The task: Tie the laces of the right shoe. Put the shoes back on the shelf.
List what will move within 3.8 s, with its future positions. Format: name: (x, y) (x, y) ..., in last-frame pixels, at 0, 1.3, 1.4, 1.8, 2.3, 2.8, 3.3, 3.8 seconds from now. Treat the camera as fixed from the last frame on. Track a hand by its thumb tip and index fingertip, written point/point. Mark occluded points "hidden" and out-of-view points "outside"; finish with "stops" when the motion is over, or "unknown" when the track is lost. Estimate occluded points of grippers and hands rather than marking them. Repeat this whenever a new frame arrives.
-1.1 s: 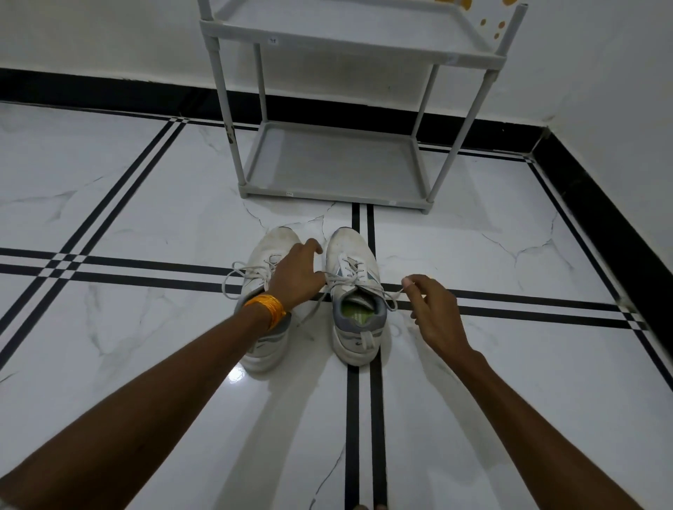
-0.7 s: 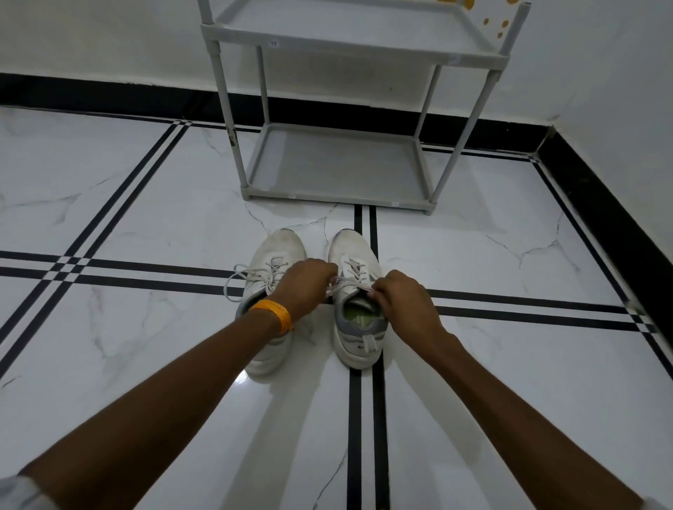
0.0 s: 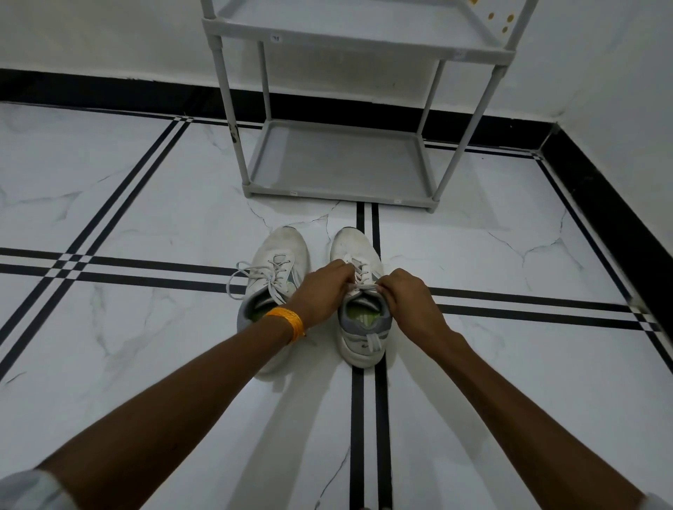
white sneaker: (360, 295) (355, 299) (352, 300) (358, 281) (389, 211) outside outside outside
white sneaker: (270, 293) (273, 298) (275, 298) (304, 279) (316, 207) outside outside outside
left hand: (351, 284)/(350, 284) (262, 315)/(250, 286) (265, 310)/(254, 284) (289, 281)/(284, 266) (294, 219)/(290, 181) outside outside outside
right hand: (379, 286)/(381, 291) (366, 306)/(377, 288) (358, 307)/(374, 294) (376, 281)/(382, 281) (417, 230)/(415, 212) outside outside outside

